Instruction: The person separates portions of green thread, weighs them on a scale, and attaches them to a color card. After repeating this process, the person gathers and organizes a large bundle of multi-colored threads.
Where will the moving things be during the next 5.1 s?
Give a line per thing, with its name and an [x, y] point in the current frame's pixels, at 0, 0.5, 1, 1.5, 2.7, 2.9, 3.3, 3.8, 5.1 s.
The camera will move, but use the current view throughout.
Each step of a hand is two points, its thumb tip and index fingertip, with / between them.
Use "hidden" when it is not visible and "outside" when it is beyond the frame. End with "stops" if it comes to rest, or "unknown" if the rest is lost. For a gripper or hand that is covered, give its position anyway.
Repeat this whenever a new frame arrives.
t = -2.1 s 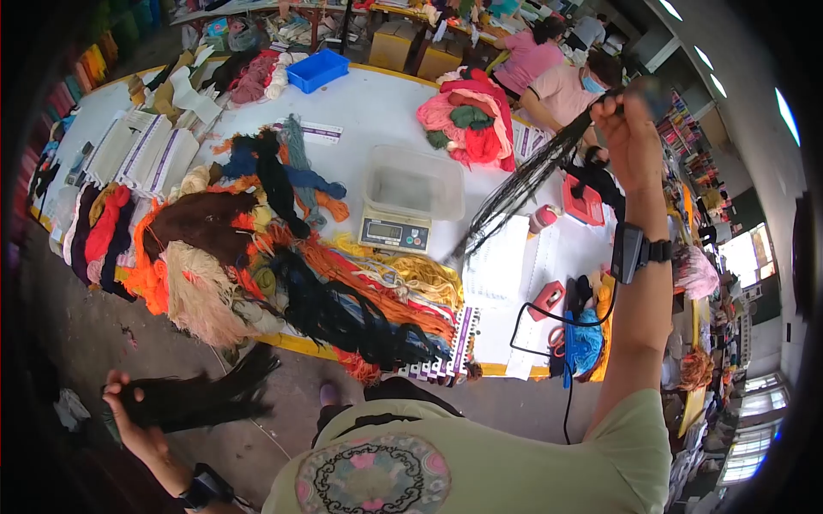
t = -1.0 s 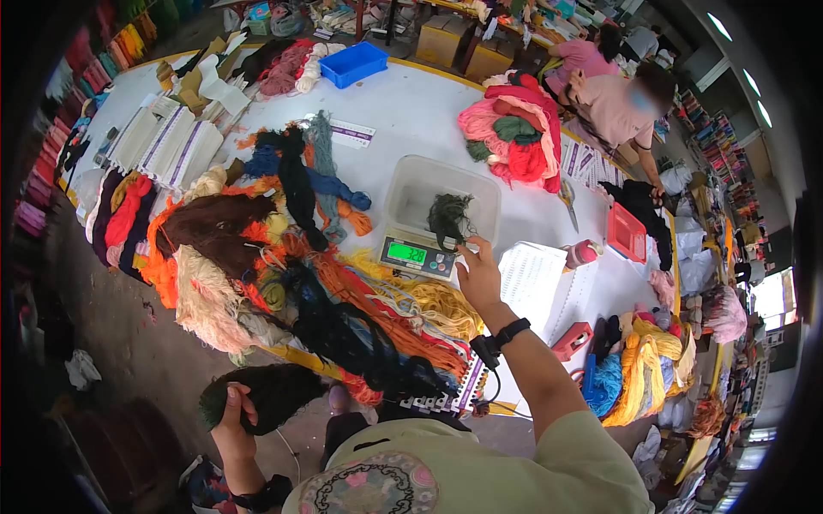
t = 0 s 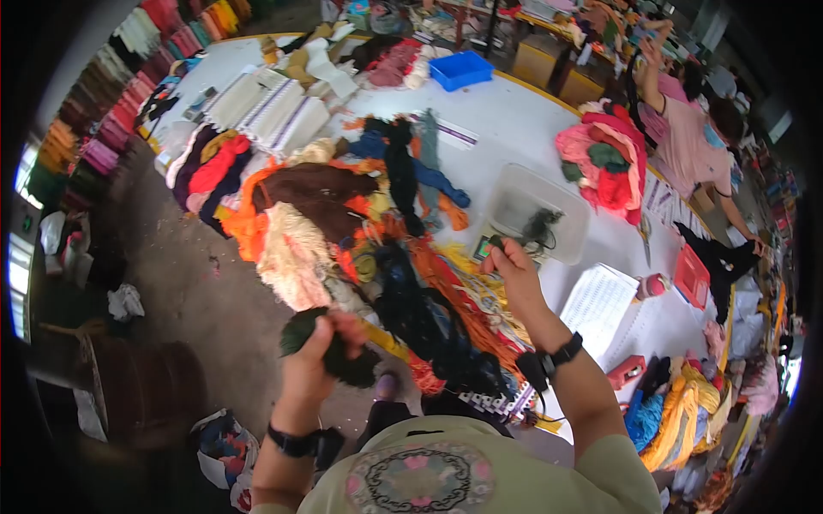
large dark green thread skein: [328, 344] [310, 380] [293, 396] [274, 417] [347, 414] [343, 419] [353, 405] [303, 395] [338, 409]
small portion of green thread: [535, 229] [371, 374] [352, 400] [425, 365] hidden hidden hidden hidden hidden
left hand: [319, 322]/[347, 320] [307, 384]/[367, 340] [317, 403]/[342, 379] [262, 376]/[293, 407] [378, 425]/[386, 395] [367, 432]/[377, 408] [369, 410]/[377, 399] [231, 333]/[245, 364] [262, 477]/[367, 273]
right hand: [493, 253]/[487, 249] [352, 384]/[354, 371] [347, 406]/[337, 394] [475, 343]/[468, 350] [404, 421]/[403, 416] [407, 424]/[398, 419] [409, 421]/[401, 417] [578, 363]/[571, 375] [412, 411]/[426, 395]

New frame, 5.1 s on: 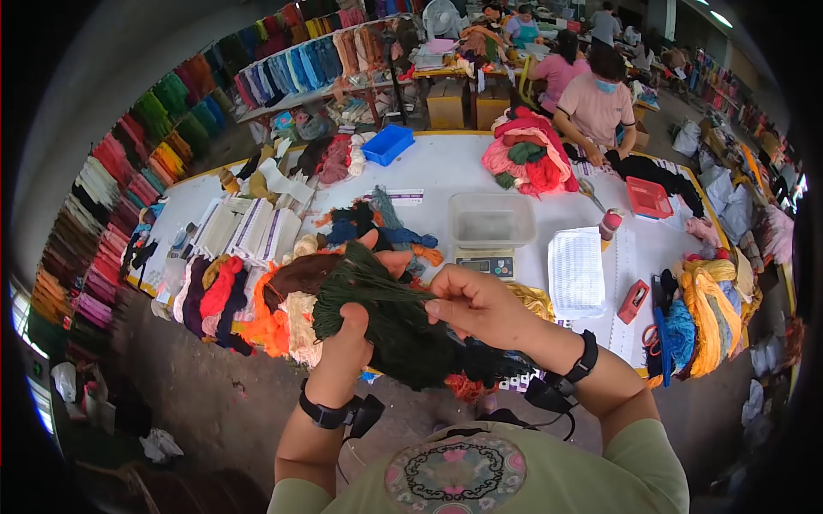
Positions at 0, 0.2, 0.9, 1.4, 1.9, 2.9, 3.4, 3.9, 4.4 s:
large dark green thread skein: [383, 315] [391, 313] [409, 324] [369, 370] [230, 406] [366, 350] [387, 325] [398, 295] [367, 318]
thin portion of green thread: hidden hidden hidden [567, 271] [605, 291] [512, 191] [500, 228] stops
left hand: [348, 320]/[373, 234] [370, 317]/[379, 246] [424, 304]/[398, 261] [226, 342]/[233, 348] [166, 388]/[171, 384] [292, 351]/[312, 352] [348, 315]/[364, 324] [375, 278]/[409, 254] [345, 304]/[389, 273]
right hand: [430, 313]/[436, 307] [419, 317]/[421, 298] [437, 320]/[440, 309] [620, 236]/[622, 244] [649, 232]/[647, 239] [524, 131]/[522, 134] [516, 258]/[514, 245] [436, 302]/[432, 295] [397, 317]/[398, 310]

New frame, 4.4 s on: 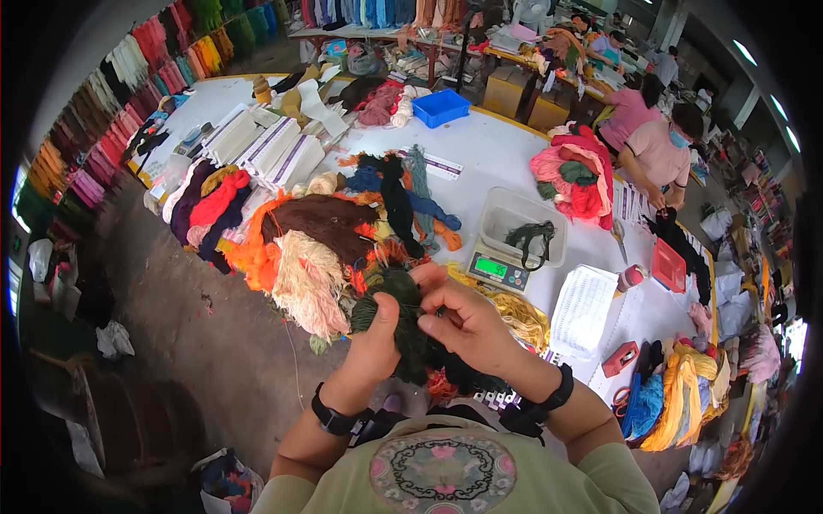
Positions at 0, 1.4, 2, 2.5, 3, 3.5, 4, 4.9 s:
large dark green thread skein: [392, 315] [337, 378] [279, 422] [340, 372] [358, 353] [390, 332] [379, 342] [391, 340]
thin portion of green thread: [530, 240] [530, 240] [530, 240] [530, 240] [535, 234] [445, 305] hidden hidden
wisp of green thread: hidden [518, 197] [522, 236] [526, 237] [527, 235] [443, 306] hidden hidden
left hand: [378, 299]/[431, 267] [263, 380]/[271, 388] [240, 404]/[248, 410] [269, 376]/[276, 383] [303, 345]/[322, 342] [423, 325]/[429, 309] [416, 337]/[415, 328] [425, 344]/[424, 334]
right hand: [426, 323]/[429, 314] [606, 124]/[601, 129] [547, 224]/[545, 225] [541, 276]/[540, 263] [519, 264]/[523, 260] [445, 324]/[435, 324] [440, 344]/[431, 338] [439, 347]/[434, 343]

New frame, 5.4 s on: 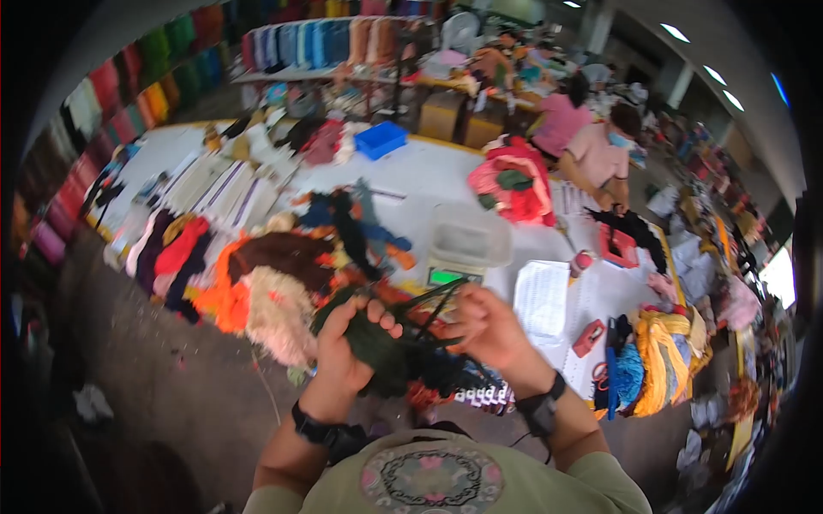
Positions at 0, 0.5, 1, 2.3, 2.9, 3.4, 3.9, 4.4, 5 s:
large dark green thread skein: [366, 341] [373, 344] [365, 339] [383, 350] [279, 354] [187, 358] [358, 336] [389, 351] [356, 355]
small portion of green thread: hidden hidden hidden [463, 314] [547, 332] [547, 317] [532, 318] [496, 321] [515, 302]
left hand: [345, 305]/[368, 304] [333, 301]/[401, 291] [295, 292]/[364, 276] [342, 346]/[359, 362] [124, 315]/[132, 307] [112, 314]/[122, 309] [388, 332]/[390, 332] [438, 349]/[436, 343] [334, 342]/[343, 348]
right hand: [472, 288]/[476, 302] [453, 264]/[439, 274] [422, 334]/[419, 327] [499, 299]/[495, 301] [620, 291]/[620, 297] [626, 278]/[626, 279] [575, 286]/[568, 286] [455, 342]/[456, 344] [540, 284]/[531, 284]

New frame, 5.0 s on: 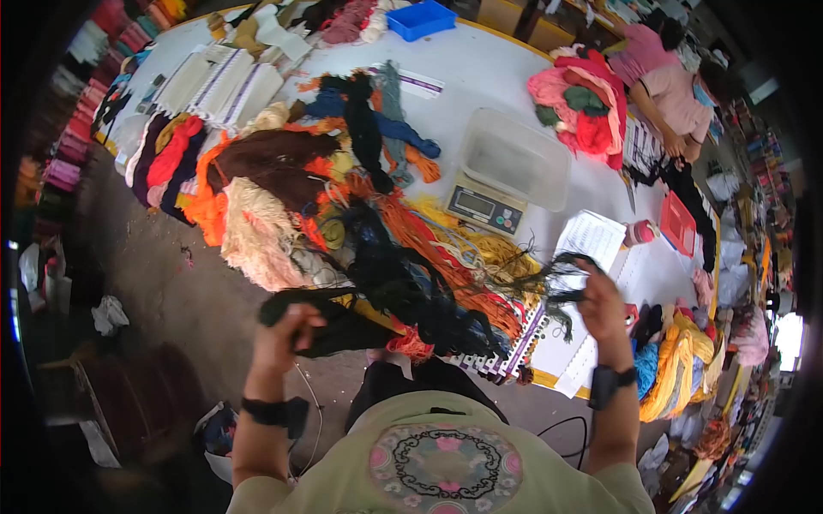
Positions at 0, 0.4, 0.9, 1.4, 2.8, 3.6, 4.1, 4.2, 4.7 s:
large dark green thread skein: [321, 324] [202, 334] [173, 367] [292, 343] [344, 336] [319, 386] [292, 413] [292, 410] [266, 345]
small portion of green thread: [553, 280] [609, 299] [662, 207] [525, 163] [514, 176] [398, 385] [381, 435] [386, 434] [511, 365]
left hand: [293, 307]/[307, 310] [122, 337]/[128, 335] [125, 364]/[119, 328] [204, 346]/[228, 353] [313, 329]/[335, 339] [363, 399]/[391, 385] [339, 435]/[360, 429] [342, 433]/[363, 425] [158, 266]/[163, 284]
right hand: [592, 270]/[581, 263] [689, 285]/[682, 281] unknown

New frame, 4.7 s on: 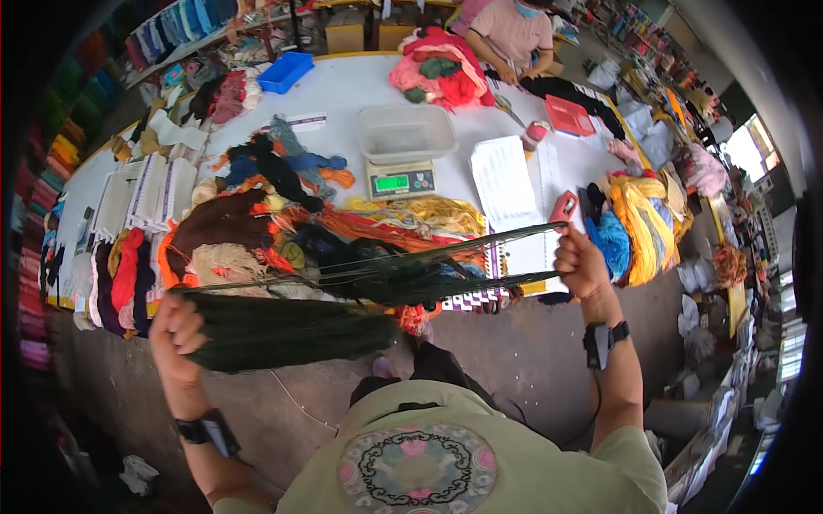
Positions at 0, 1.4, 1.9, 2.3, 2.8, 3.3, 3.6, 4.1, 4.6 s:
large dark green thread skein: [276, 332] [443, 309] [421, 310] [422, 306] [414, 310] [423, 302] [432, 305] [427, 305] [355, 310]
left hand: [162, 298]/[171, 307] [442, 316]/[447, 323] [442, 305]/[444, 311] [446, 303]/[446, 305] [430, 306]/[432, 307] [443, 297]/[446, 298] [454, 306]/[457, 306] [432, 299]/[439, 296] [365, 303]/[370, 302]
right hand: [573, 227]/[568, 233] [508, 285]/[504, 292] [459, 294]/[458, 294] [454, 296]/[448, 290] [455, 296]/[448, 287] [455, 297]/[446, 288] [458, 304]/[445, 286] [453, 291]/[444, 289] [451, 303]/[444, 287]

